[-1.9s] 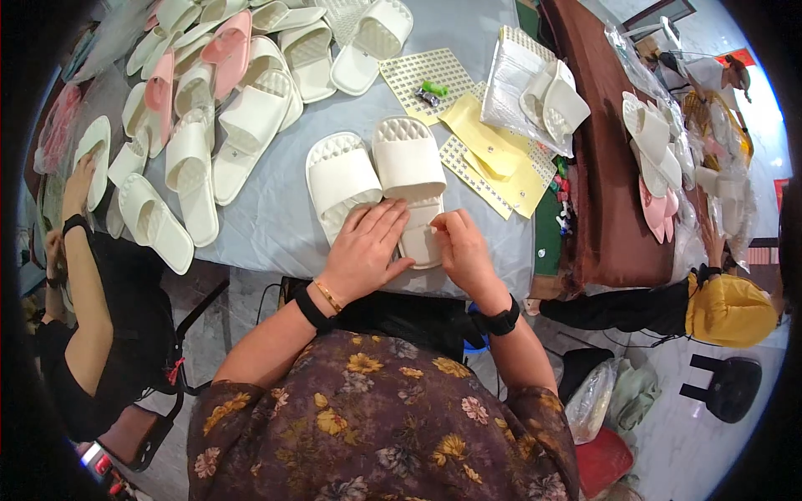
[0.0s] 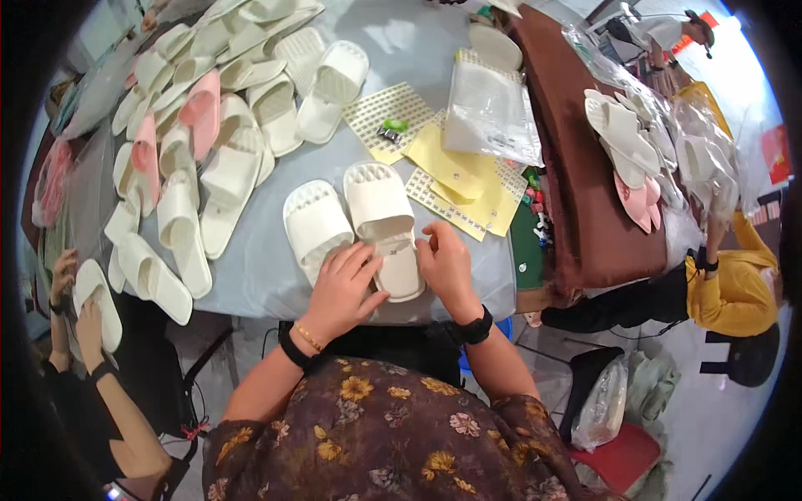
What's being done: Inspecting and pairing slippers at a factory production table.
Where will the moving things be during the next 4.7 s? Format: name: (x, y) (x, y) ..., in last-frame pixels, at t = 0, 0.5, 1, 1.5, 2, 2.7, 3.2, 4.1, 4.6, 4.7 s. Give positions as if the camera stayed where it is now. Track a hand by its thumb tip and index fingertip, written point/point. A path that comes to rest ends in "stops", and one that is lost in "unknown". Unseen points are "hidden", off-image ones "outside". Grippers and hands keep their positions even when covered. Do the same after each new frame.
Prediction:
pair of white slippers: (355, 232) (351, 225) (199, 80) (211, 100) stops
white slipper: hidden hidden (653, 160) (653, 160) (667, 179) (740, 182) (366, 372) (333, 250) (320, 260) (321, 257)
white slipper: hidden hidden (620, 185) (621, 182) (634, 178) (723, 191) (477, 314) (413, 269) (379, 246) (379, 243)
left hand: (384, 295)/(378, 259) (391, 257)/(362, 232) (215, 106)/(197, 91) (315, 267)/(304, 238) (317, 283)/(307, 258) (314, 281)/(306, 252) (336, 284)/(295, 224) (307, 239)/(304, 202) (299, 247)/(284, 213) (300, 247)/(280, 213)
right hand: (417, 242)/(426, 234) (431, 248)/(437, 241) (428, 246)/(432, 239) (622, 200)/(648, 206) (642, 201)/(653, 208) (720, 221)/(724, 207) (534, 284)/(497, 197) (450, 270)/(425, 225) (404, 235)/(373, 198) (403, 225)/(375, 191)

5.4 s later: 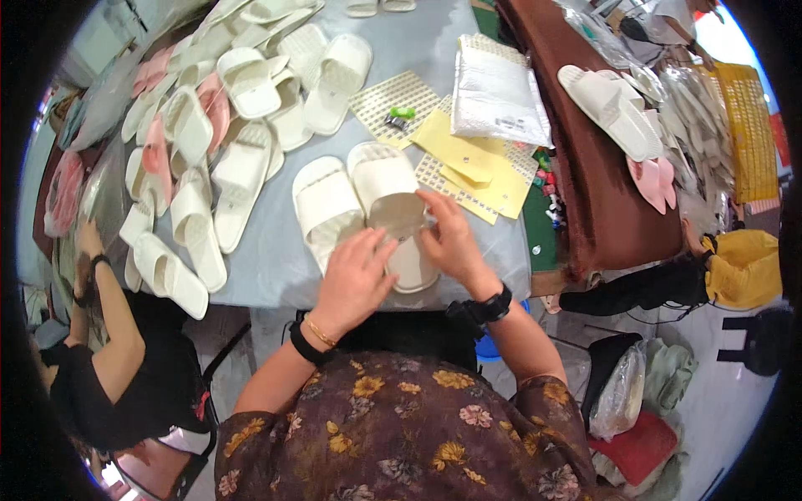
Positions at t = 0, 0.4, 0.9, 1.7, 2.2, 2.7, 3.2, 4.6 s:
white slipper: (330, 219) (320, 223) (321, 224) (316, 229) (315, 228) (316, 229) (317, 231) (266, 155)
white slipper: (392, 213) (381, 210) (381, 213) (376, 213) (375, 212) (376, 213) (377, 214) (339, 162)
left hand: (387, 276)/(386, 238) (400, 291)/(393, 246) (402, 288)/(394, 244) (402, 287)/(389, 250) (402, 287)/(392, 246) (404, 286)/(391, 243) (403, 285)/(391, 242) (341, 189)/(308, 146)
right hand: (428, 228)/(420, 193) (413, 231)/(405, 194) (489, 168)/(485, 158) (418, 223)/(419, 222) (400, 237)/(401, 235) (402, 232)/(404, 221) (408, 224)/(409, 216) (421, 221)/(418, 219)

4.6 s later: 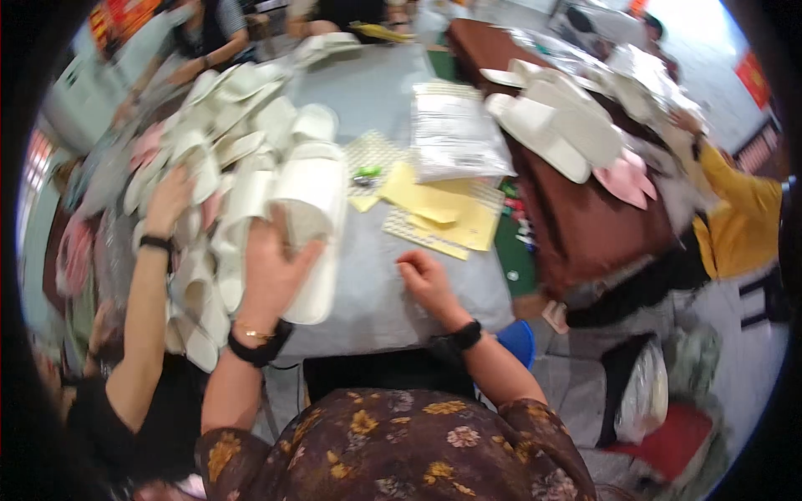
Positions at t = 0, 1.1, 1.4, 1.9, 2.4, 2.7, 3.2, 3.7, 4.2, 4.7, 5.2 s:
white slipper: (247, 225) (152, 236) hidden hidden hidden hidden hidden hidden hidden hidden hidden
white slipper: (308, 225) (237, 224) (237, 224) (237, 224) (237, 224) (237, 224) (237, 224) (237, 224) hidden hidden hidden
white slipper: (576, 119) (586, 122) (586, 93) (505, 100) (318, 260) (279, 289) (296, 306) (295, 301) (309, 301) (308, 295) (307, 293)
white slipper: hidden (544, 117) (500, 130) (354, 189) (358, 283) (358, 257) (367, 262) (366, 261) (368, 268) stops
left hand: (317, 247)/(286, 213) (312, 276)/(299, 250) (325, 304)/(314, 278) (378, 293)/(333, 239) (346, 291)/(348, 274) (280, 288)/(310, 270) (291, 293)/(294, 284) (290, 289)/(295, 282) (287, 289)/(294, 283) (287, 285)/(278, 269) (289, 295)/(277, 277)
right hand: (400, 266)/(398, 264) (568, 166)/(578, 166) (604, 140)/(605, 144) (596, 199)/(574, 170) (414, 304)/(416, 275) (369, 345)/(365, 321) (380, 294)/(378, 287) (375, 288)/(377, 285) (410, 270)/(410, 267) (469, 234)/(470, 230) (484, 226)/(486, 220)

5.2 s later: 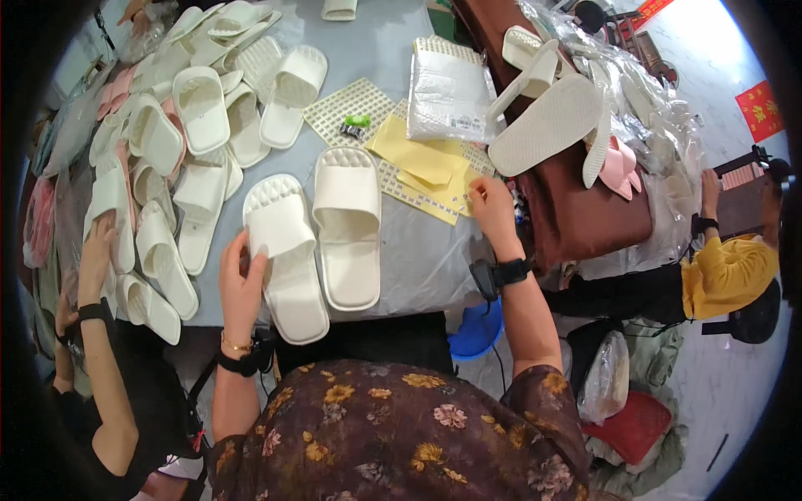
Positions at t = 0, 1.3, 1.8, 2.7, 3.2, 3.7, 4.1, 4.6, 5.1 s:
left hand: (260, 255)/(246, 234) (264, 262)/(250, 238) (267, 266)/(250, 240) (273, 254)/(250, 235) (336, 299)/(333, 271) (349, 304)/(345, 275) stops
right hand: (471, 193)/(474, 187) (472, 206)/(469, 204) (469, 209)/(466, 203) (372, 230)/(371, 195) (470, 193)/(470, 187) (470, 194)/(471, 194) (378, 253)/(380, 251) (363, 258)/(366, 253) (366, 251)/(369, 243)

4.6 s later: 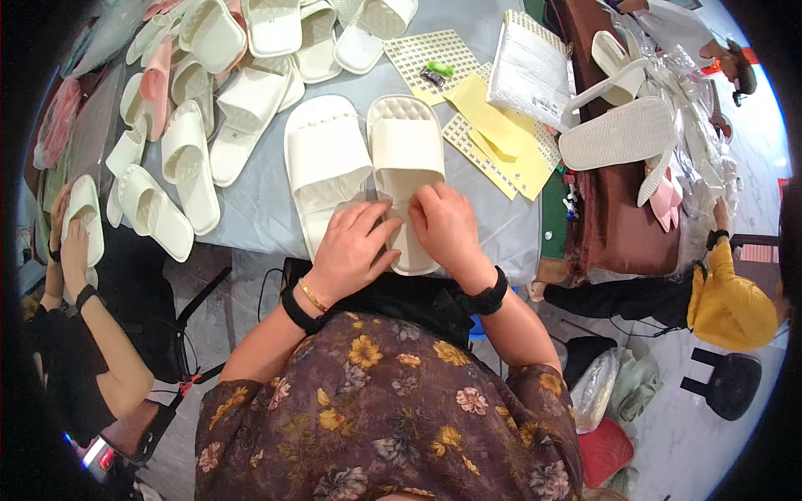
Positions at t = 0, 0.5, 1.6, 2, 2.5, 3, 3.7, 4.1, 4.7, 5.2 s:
white slipper: (330, 173) (329, 172) (323, 155) outside outside hidden hidden hidden hidden hidden
white slipper: (407, 178) (407, 179) (393, 185) outside (298, 2) hidden hidden hidden hidden hidden
white slipper: (617, 134) (617, 134) (617, 134) (617, 134) (623, 138) (605, 126) (686, 147) (704, 160) (675, 173) (380, 195)
white slipper: hidden hidden hidden hidden hidden hidden hidden hidden (554, 133) (485, 199)
left hand: (392, 253)/(398, 221) (394, 253)/(397, 221) (399, 198)/(364, 165) outside (308, 131)/(307, 96) (328, 222)/(326, 196) (343, 231)/(343, 205) (351, 230)/(351, 203) (380, 234)/(373, 180) (369, 249)/(350, 178)
right hand: (415, 208)/(420, 204) (419, 202)/(425, 194) (448, 210)/(450, 204) (450, 206)/(451, 198) (603, 157)/(634, 171) (617, 126)/(624, 132) (709, 154)/(706, 154) (733, 170)/(727, 161) (722, 183)/(707, 152) (396, 250)/(416, 170)

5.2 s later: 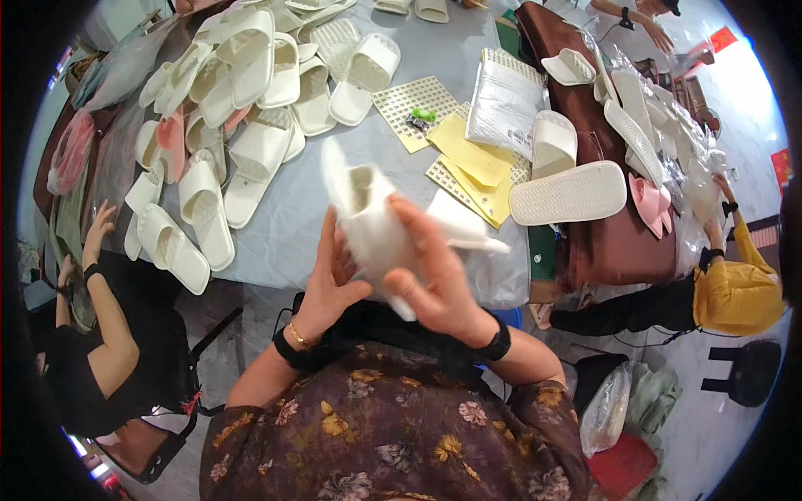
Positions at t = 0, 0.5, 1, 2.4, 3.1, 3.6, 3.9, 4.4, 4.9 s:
white slipper: (370, 229) (341, 243) (313, 234) (354, 240) (323, 213) (396, 214) (420, 212) (402, 239) (338, 232)
white slipper: (460, 225) (400, 225) (401, 197) (462, 176) (458, 196) (487, 147) (499, 127) (457, 150) (403, 213)
left hand: (366, 278)/(348, 219) (320, 257)/(320, 229) (296, 254)/(292, 230) (315, 262)/(314, 232) (307, 258)/(294, 210) (305, 285)/(342, 288) (315, 252)/(316, 253) (400, 264)/(391, 224) (325, 242)/(308, 210)
right hand: (387, 275)/(399, 206) (445, 229)/(431, 203) (426, 255)/(435, 236) (427, 226)/(447, 229) (430, 239)/(441, 237) (467, 192)/(477, 195) (479, 179)/(491, 177) (457, 219)/(464, 211) (399, 228)/(396, 212)

